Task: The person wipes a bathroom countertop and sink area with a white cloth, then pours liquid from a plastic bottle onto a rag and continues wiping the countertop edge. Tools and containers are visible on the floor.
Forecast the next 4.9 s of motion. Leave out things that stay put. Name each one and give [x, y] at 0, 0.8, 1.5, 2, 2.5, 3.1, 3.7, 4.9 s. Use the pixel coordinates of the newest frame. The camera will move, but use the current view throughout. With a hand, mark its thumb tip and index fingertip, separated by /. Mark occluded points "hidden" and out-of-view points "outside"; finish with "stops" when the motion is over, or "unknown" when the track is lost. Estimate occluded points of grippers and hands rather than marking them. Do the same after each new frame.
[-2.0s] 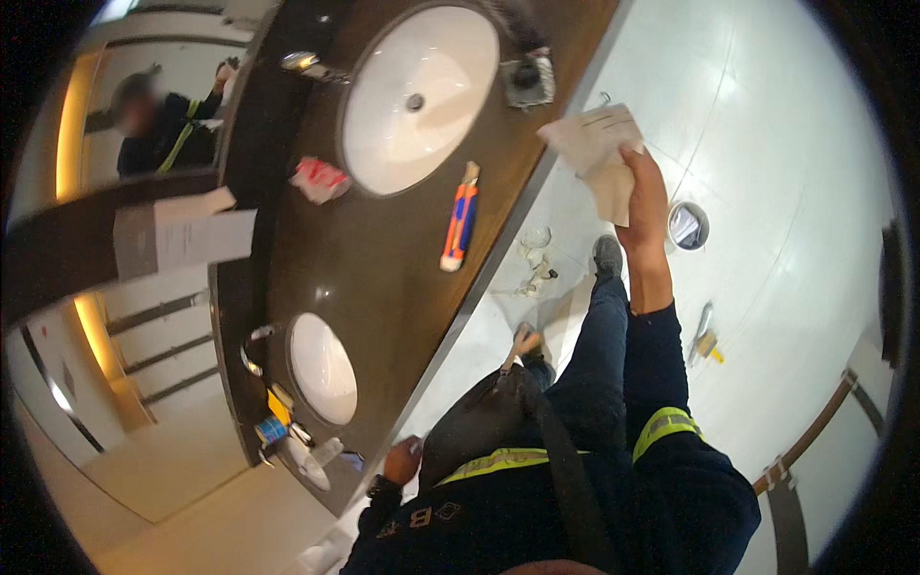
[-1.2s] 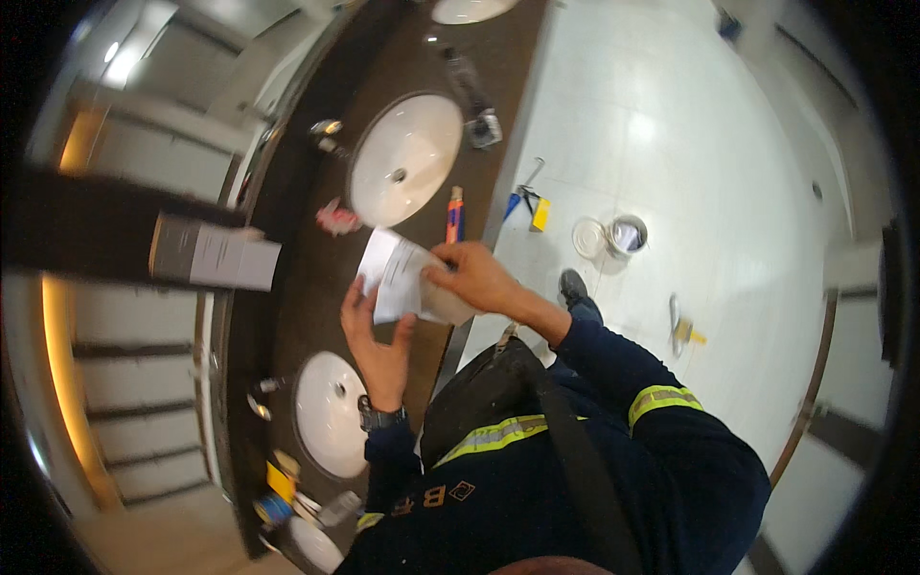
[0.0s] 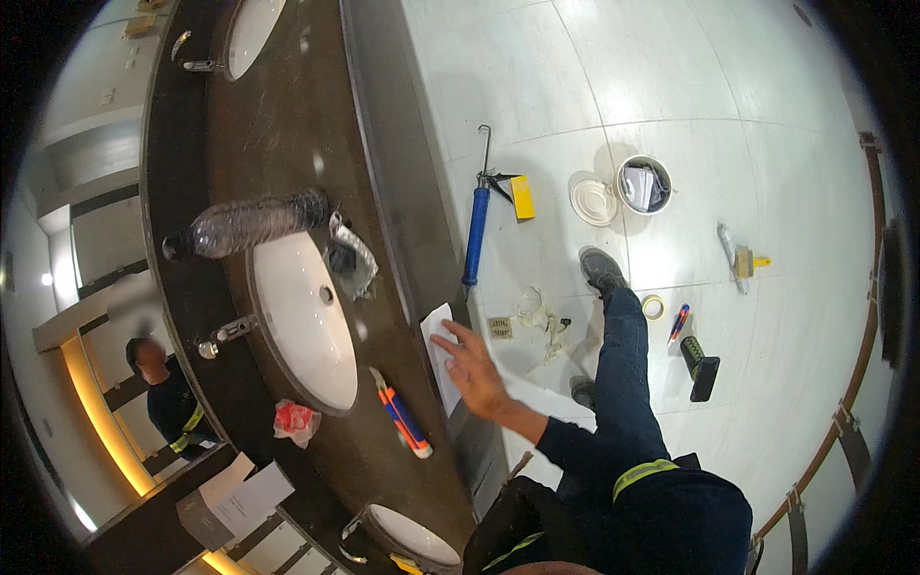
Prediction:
folded white paper sheet: [441, 352] hidden hidden [476, 258] [476, 295] [494, 495] [479, 486] [493, 495]
crumpled white paper sheet: hidden hidden hidden hidden hidden [549, 570] hidden outside
left hand: [460, 524]/[446, 519] [480, 485]/[467, 484] [555, 555]/[548, 554] [565, 547]/[560, 546] [563, 565]/[558, 564] [553, 571]/[546, 568] unknown
right hand: [453, 364]/[442, 333] [361, 2]/outside [430, 158]/[432, 143] [466, 251]/[459, 238] [476, 312]/[481, 289] [500, 510]/[498, 495] [479, 496]/[479, 482] [492, 499]/[493, 486]

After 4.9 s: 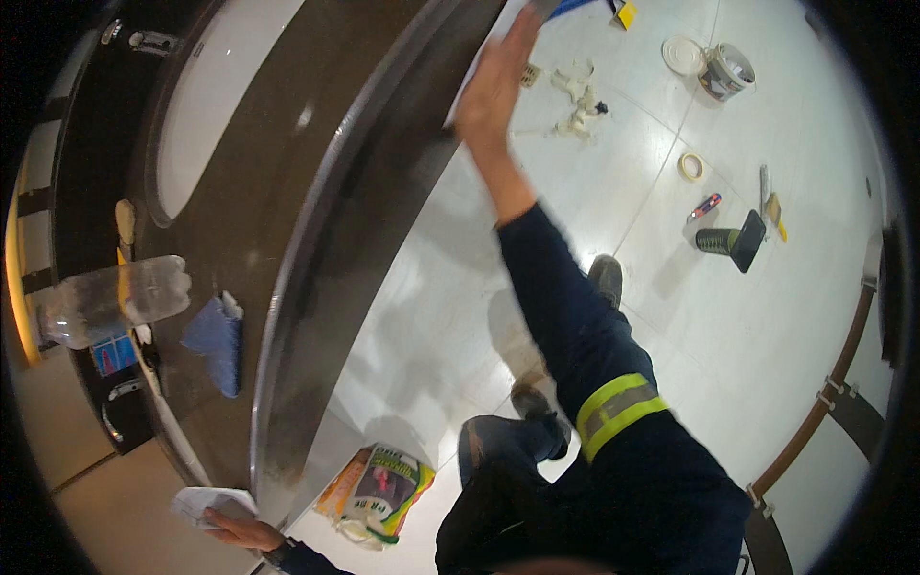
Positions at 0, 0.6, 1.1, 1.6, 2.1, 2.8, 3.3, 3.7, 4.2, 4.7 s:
folded white paper sheet: [486, 55] [308, 275] outside [302, 295] [480, 58] [406, 133] [406, 134] [406, 143] [497, 17] [318, 244]
crumpled white paper sheet: [213, 507] [186, 497] [194, 510] [202, 521] [198, 510] [193, 502] [196, 504] [194, 504] [192, 505] [193, 494]
left hand: [207, 510]/[199, 511] [184, 508]/[177, 506] unknown
right hand: [488, 45]/[524, 15] [299, 329]/[265, 297] outside [307, 343]/[275, 321] [480, 42]/outside [347, 179]/[418, 65] [348, 182]/[419, 62] [336, 196]/[399, 83] [447, 22]/outside [299, 324]/[264, 296]

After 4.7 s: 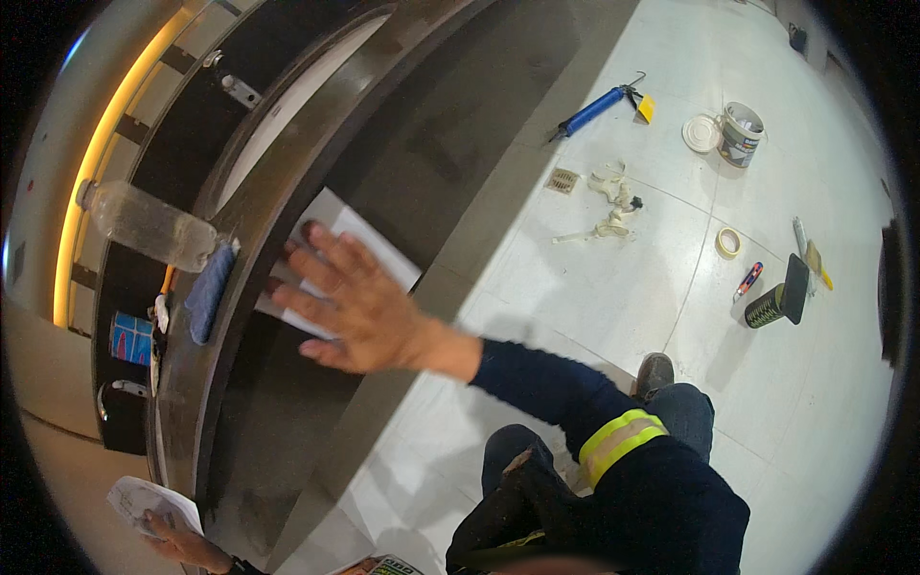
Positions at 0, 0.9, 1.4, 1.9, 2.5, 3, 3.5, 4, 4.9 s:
folded white paper sheet: [339, 262] [286, 444] [260, 475] [267, 475] [244, 527] [228, 570] [235, 523] outside [228, 568]
crumpled white paper sheet: [152, 507] [186, 552] [297, 470] [277, 460] [171, 306] [183, 269] [172, 290] [171, 276] [156, 323]
left hand: [149, 512]/[138, 504] [184, 563]/[167, 543] [296, 473]/[274, 459] [299, 441]/[249, 446] [257, 515]/[224, 522] [220, 574]/outside [234, 500]/[217, 533] [240, 572]/outside [224, 555]/[214, 566]
right hand: [304, 342]/[275, 289] [328, 483]/[287, 472] [294, 480]/[267, 445] [261, 485]/[258, 417] [172, 319]/[163, 278] [180, 281]/[174, 233] [176, 303]/[165, 259] [171, 295]/[171, 251] [161, 345]/[131, 291]

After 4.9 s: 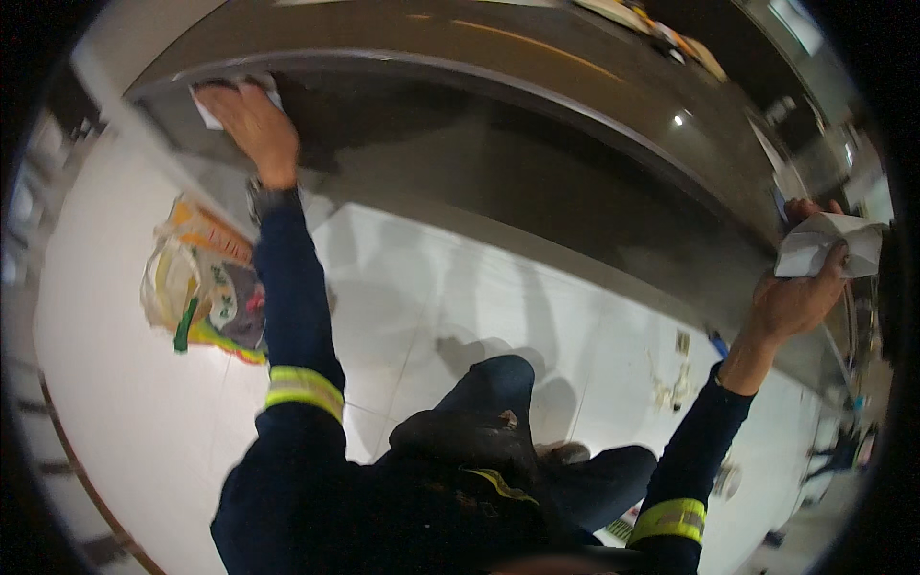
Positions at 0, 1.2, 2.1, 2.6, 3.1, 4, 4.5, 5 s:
folded white paper sheet: [234, 101] [270, 126] [443, 153] [421, 143] [427, 147] [790, 327] [774, 318] [772, 316]
crumpled white paper sheet: [827, 246] [684, 397] [725, 395] [624, 298] [603, 306] [579, 378] [589, 381] [599, 428]
left hand: [262, 87]/[226, 77] [359, 129]/[262, 97] [467, 214]/[495, 158] [457, 202]/[455, 133] [462, 203]/[460, 133] [754, 357]/[793, 350] [734, 349]/[778, 343] [731, 348]/[775, 341]
right hand: [823, 255]/[840, 225] [685, 405]/[690, 388] [716, 410]/[729, 395] [622, 307]/[681, 270] [599, 315]/[650, 271] [591, 388]/[589, 383] [594, 392]/[598, 384] [603, 438]/[607, 425]

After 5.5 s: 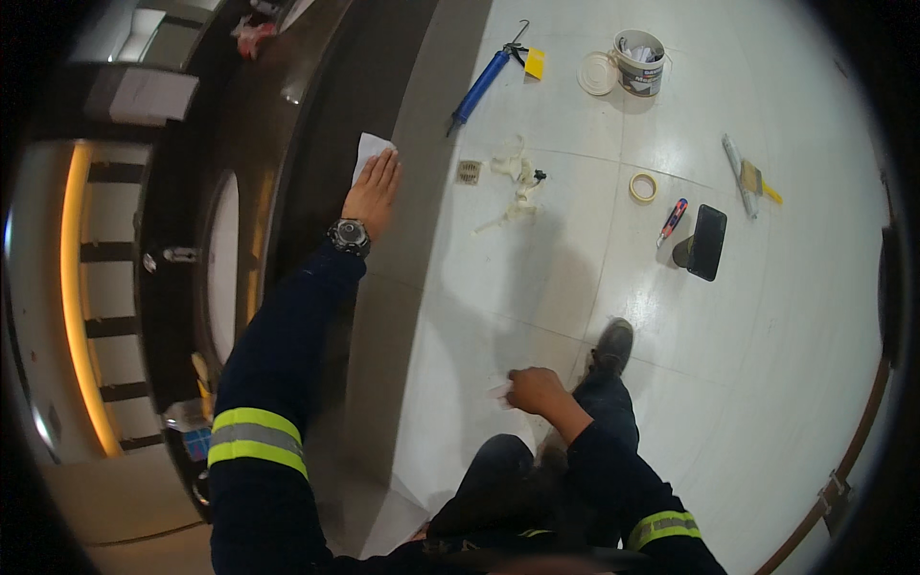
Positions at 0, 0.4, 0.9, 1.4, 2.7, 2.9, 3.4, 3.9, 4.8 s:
folded white paper sheet: [374, 162] [386, 111] outside [380, 36] [373, 31] outside outside [386, 50] outside
crumpled white paper sheet: [502, 390] [507, 368] [528, 310] [524, 304] [565, 282] [578, 281] [580, 282] [607, 259] [620, 258]
left hand: [394, 202]/[400, 156] [408, 148]/[413, 100] [423, 18]/outside [411, 70]/[407, 22] [399, 58]/[386, 6] [414, 18]/outside outside [403, 88]/[410, 41] outside
right hand: [513, 395]/[516, 383] [508, 372]/[514, 365] [532, 311]/[540, 308] [530, 307]/[536, 306] [565, 289]/[568, 290] [581, 282]/[583, 283] [581, 279]/[585, 285] [615, 264]/[613, 264] [616, 248]/[618, 254]

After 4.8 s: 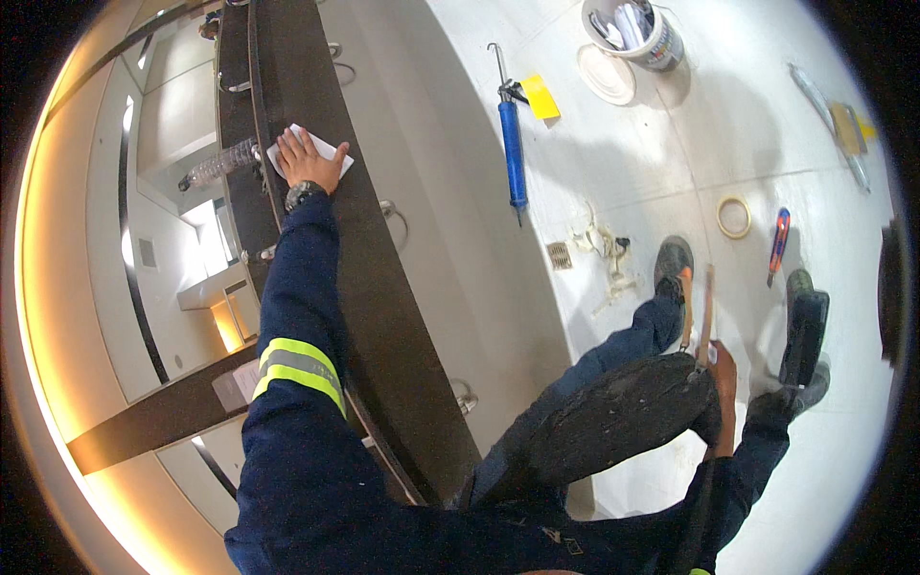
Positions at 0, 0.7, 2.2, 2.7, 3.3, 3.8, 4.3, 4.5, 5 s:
folded white paper sheet: [309, 155] [336, 175] [354, 293] [362, 296] [362, 219] [404, 308] [689, 298] [705, 304] [679, 348]
crumpled white paper sheet: [710, 354] [697, 353] [714, 357] [715, 342] [728, 343] [734, 333] [714, 362] [713, 370] [708, 372]
left hand: [346, 145]/[298, 127] [374, 185]/[342, 144] [395, 292]/[343, 260] [410, 301]/[360, 267] [411, 234]/[369, 194] [402, 303]/[403, 288] [665, 293]/[674, 272] [682, 300]/[686, 273] [686, 312]/[693, 292]
right hand: [701, 350]/[710, 341] [693, 357]/[698, 353] [713, 364]/[719, 353] [713, 350]/[717, 341] [726, 350]/[730, 339] [732, 343]/[721, 338] [720, 349]/[702, 327] [720, 340]/[708, 330] [707, 360]/[704, 345]

